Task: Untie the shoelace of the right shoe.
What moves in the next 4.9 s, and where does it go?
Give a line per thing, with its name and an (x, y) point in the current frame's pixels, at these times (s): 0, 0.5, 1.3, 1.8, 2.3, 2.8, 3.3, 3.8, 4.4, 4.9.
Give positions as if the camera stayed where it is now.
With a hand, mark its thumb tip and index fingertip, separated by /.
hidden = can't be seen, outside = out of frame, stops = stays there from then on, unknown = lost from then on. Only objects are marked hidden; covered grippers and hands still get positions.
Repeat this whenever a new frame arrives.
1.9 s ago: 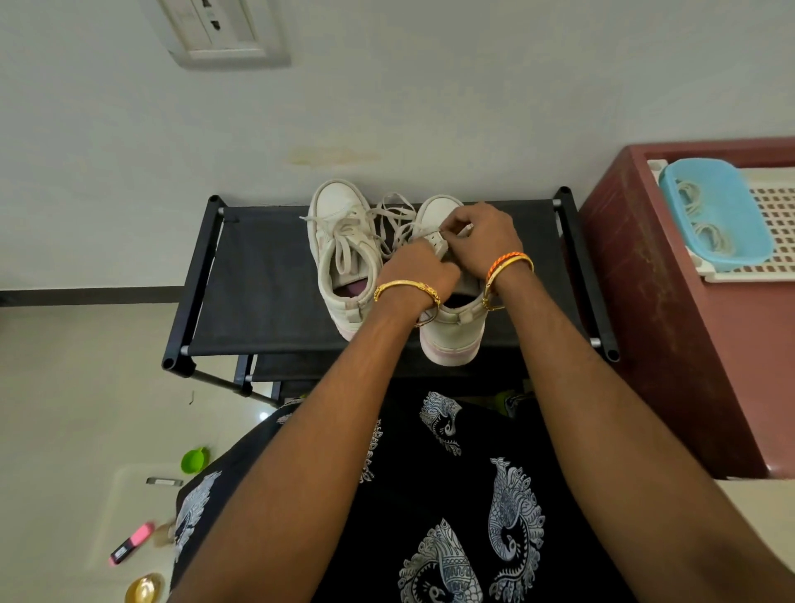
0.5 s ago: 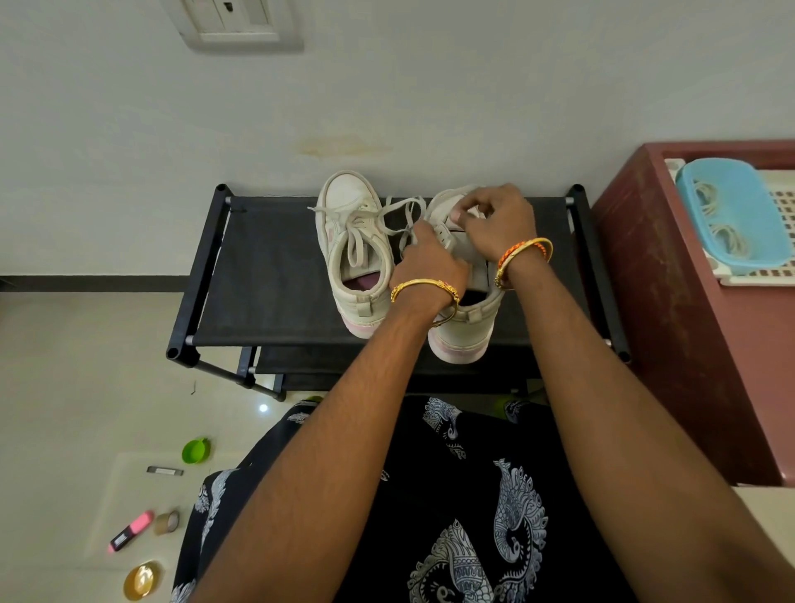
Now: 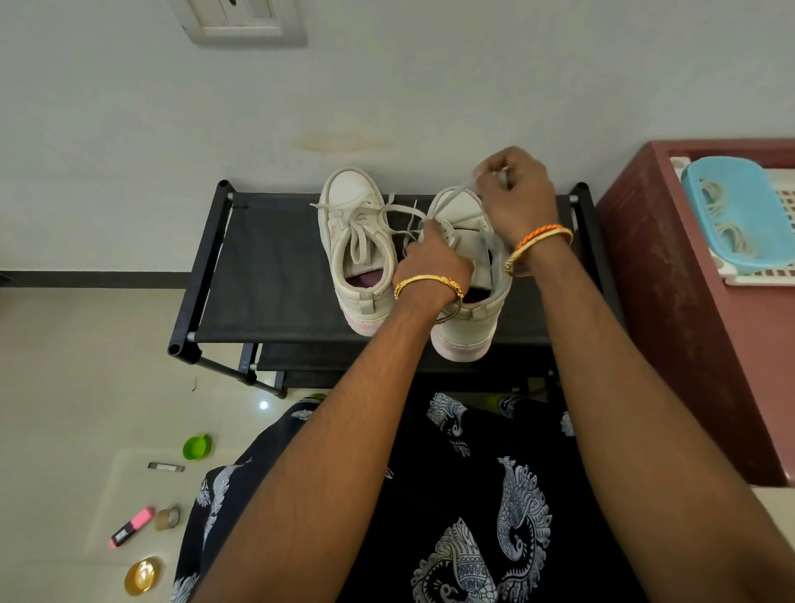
off-white shoelace: (450, 201) (435, 217) (436, 215) (474, 182) (446, 212) (464, 203) (506, 171) (522, 154) (471, 191) (538, 168)
left hand: (458, 259)/(438, 227) (460, 257)/(438, 230) (457, 256)/(431, 238) (459, 256)/(433, 237) (460, 254)/(435, 238) (457, 256)/(429, 238) (488, 214)/(445, 142) (502, 165)/(503, 182) (462, 158)/(494, 127) (512, 259)/(509, 201)
right hand: (479, 186)/(470, 188) (456, 204)/(457, 202) (459, 219)/(456, 217) (483, 156)/(489, 157) (463, 201)/(461, 203) (486, 196)/(493, 213) (518, 149)/(515, 175) (509, 137)/(513, 164) (499, 141)/(476, 167) (571, 147)/(564, 165)

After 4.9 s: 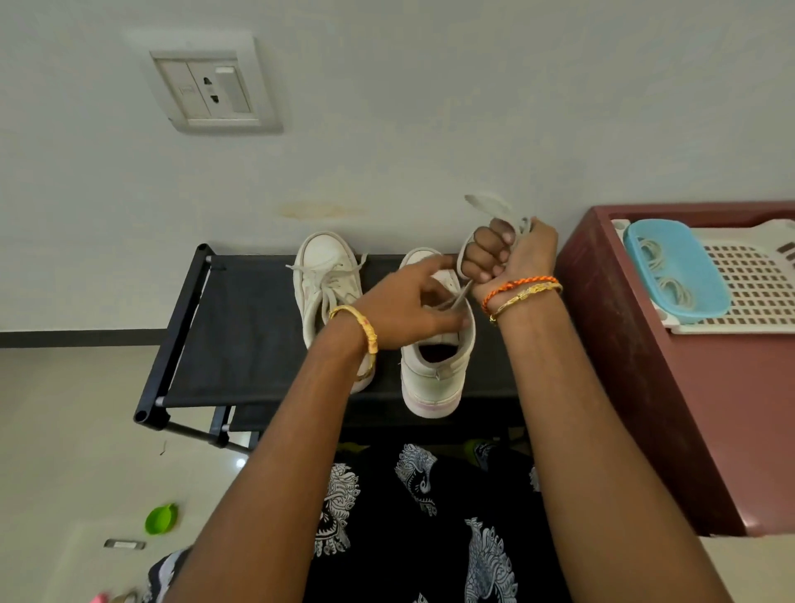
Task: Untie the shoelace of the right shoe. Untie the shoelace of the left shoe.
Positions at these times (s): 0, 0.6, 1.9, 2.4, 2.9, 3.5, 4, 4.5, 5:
white sneaker: (436, 333) (436, 333) (445, 333) (450, 337) (450, 341) (426, 345) (463, 323) (435, 320) (435, 320)
white sneaker: (330, 303) (330, 303) (330, 303) (330, 303) (330, 303) (329, 314) (381, 331) (385, 341) (386, 338)
off-white shoelace: (487, 239) (457, 256) hidden (727, 376) stops
off-white shoelace: (328, 285) (328, 285) (328, 285) (328, 285) (328, 285) (328, 285) (328, 285) (377, 319) (380, 304)
left hand: (468, 320)/(464, 267) (437, 260)/(439, 254) (472, 316)/(450, 311) (473, 317)/(448, 309) (481, 312)/(458, 315) (331, 335)/(307, 310) (359, 355)/(361, 307) (367, 348)/(373, 305) (371, 339)/(376, 306)
right hand: (515, 219)/(508, 238) (458, 222)/(450, 269) unknown

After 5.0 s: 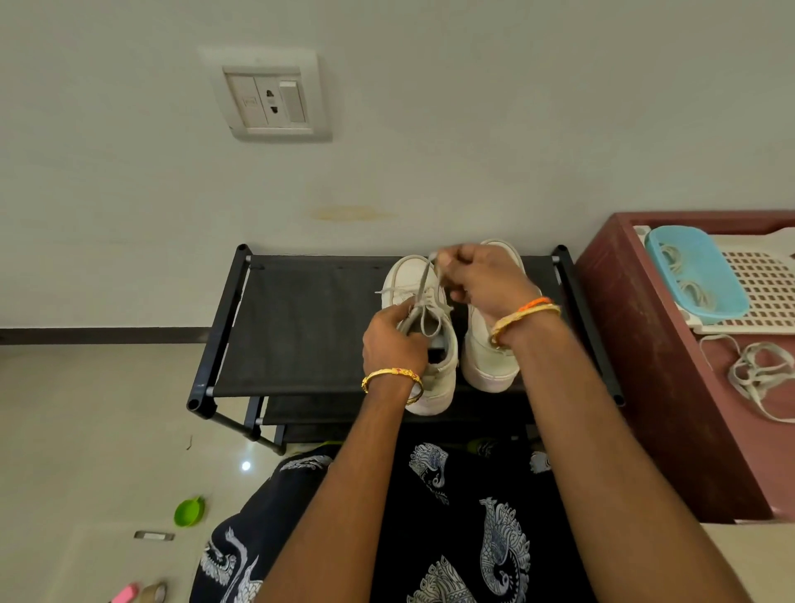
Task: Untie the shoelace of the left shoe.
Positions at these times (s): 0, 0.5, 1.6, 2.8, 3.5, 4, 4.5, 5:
off-white shoelace: (425, 298) (446, 269) (425, 302) (377, 291) (411, 300) (427, 298) (410, 291) (418, 294)
left hand: (411, 333)/(415, 302) (420, 307)/(413, 293) (409, 293)/(408, 312) (290, 278)/(268, 266) (421, 315)/(427, 296) (430, 300)/(427, 294) (406, 288)/(404, 290) (424, 307)/(418, 285)
right hand: (438, 255)/(426, 264) (470, 244)/(468, 243) (423, 319)/(426, 273) (419, 278)/(420, 285) (424, 315)/(437, 289) (437, 310)/(438, 311) stops

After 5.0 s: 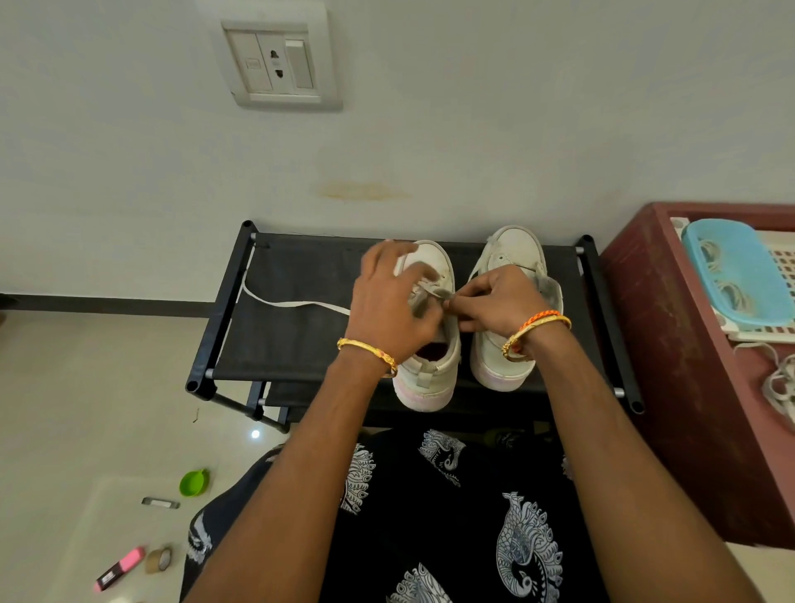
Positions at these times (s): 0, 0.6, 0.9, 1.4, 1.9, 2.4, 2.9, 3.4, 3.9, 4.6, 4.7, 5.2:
off-white shoelace: (430, 290) (422, 286) (412, 288) (430, 293) (411, 286) (430, 293) (434, 294) (422, 291) (432, 294) (414, 300) (416, 299) (412, 292)
left hand: (435, 298)/(431, 274) (412, 270)/(409, 274) (386, 269)/(377, 265) (432, 291)/(428, 288) (377, 270)/(375, 279) (434, 297)/(430, 293) (433, 293)/(423, 296) (433, 303)/(429, 263) (431, 287)/(424, 290) (424, 304)/(407, 300) (420, 298)/(408, 304) (413, 296)/(409, 322)
right hand: (445, 303)/(448, 306) (443, 304)/(448, 305) (444, 304)/(449, 305) (444, 307)/(450, 304) (441, 304)/(449, 300) (447, 303)/(451, 305) (446, 299)/(450, 314) (447, 300)/(455, 318) (447, 300)/(457, 316) (433, 295)/(429, 283) (429, 291)/(429, 284) (434, 278)/(436, 284)

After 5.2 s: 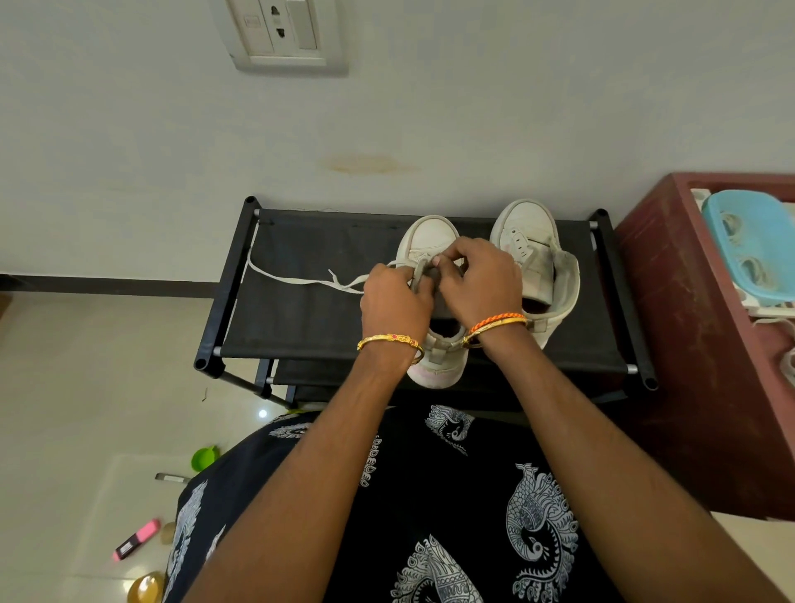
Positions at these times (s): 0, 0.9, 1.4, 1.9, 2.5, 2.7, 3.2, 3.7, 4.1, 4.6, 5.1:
off-white shoelace: (420, 267) (417, 267) (437, 256) (419, 265) (446, 251) (448, 252) (453, 249) (446, 249) (445, 253) (444, 261) (449, 259)
left hand: (421, 271)/(418, 298) (418, 271)/(421, 292) (416, 277)/(417, 297) (419, 273)/(426, 294) (417, 276)/(425, 289) (419, 276)/(427, 280) (416, 273)/(423, 274) (416, 278)/(428, 282) (417, 278)/(424, 278) (418, 281)/(423, 274) (400, 271)/(406, 289)
right hand: (443, 252)/(445, 259) (432, 270)/(430, 267) (475, 216)/(481, 215) (431, 268)/(430, 263) (466, 226)/(466, 228) (440, 267)/(439, 258) (436, 255)/(435, 257) (439, 261)/(443, 263) (432, 264)/(439, 264) (447, 259)/(447, 261) (452, 237)/(499, 228)

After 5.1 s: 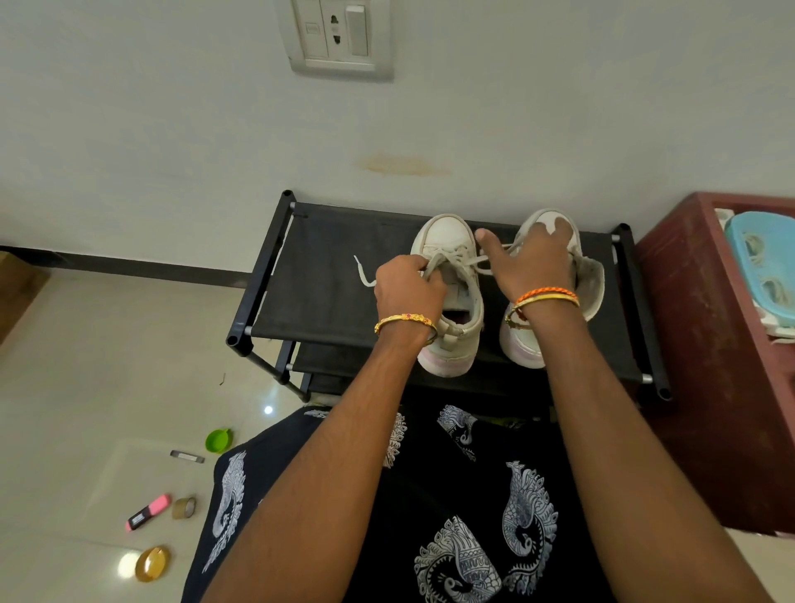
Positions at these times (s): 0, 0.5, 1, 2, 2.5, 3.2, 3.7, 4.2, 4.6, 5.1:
white sneaker: (448, 296) (432, 291) stops
off-white shoelace: (475, 259) (432, 254) (365, 263) (442, 256) (418, 249) (438, 253) (418, 250) (438, 255) (434, 239) (447, 254)
left hand: (428, 266)/(433, 284) (423, 259)/(422, 260) (446, 245)/(444, 238) (452, 252)/(448, 246) (381, 224)/(385, 230) (444, 246)/(446, 243) (388, 221)/(395, 215) (446, 250)/(445, 244) (414, 208)/(413, 205) (455, 258)/(451, 255)
right hand: (480, 236)/(525, 232) (447, 259)/(458, 277) (466, 260)/(463, 280) (457, 270)/(467, 278) (458, 275)/(465, 280) (455, 271)/(465, 277) (449, 279)/(464, 282) stops

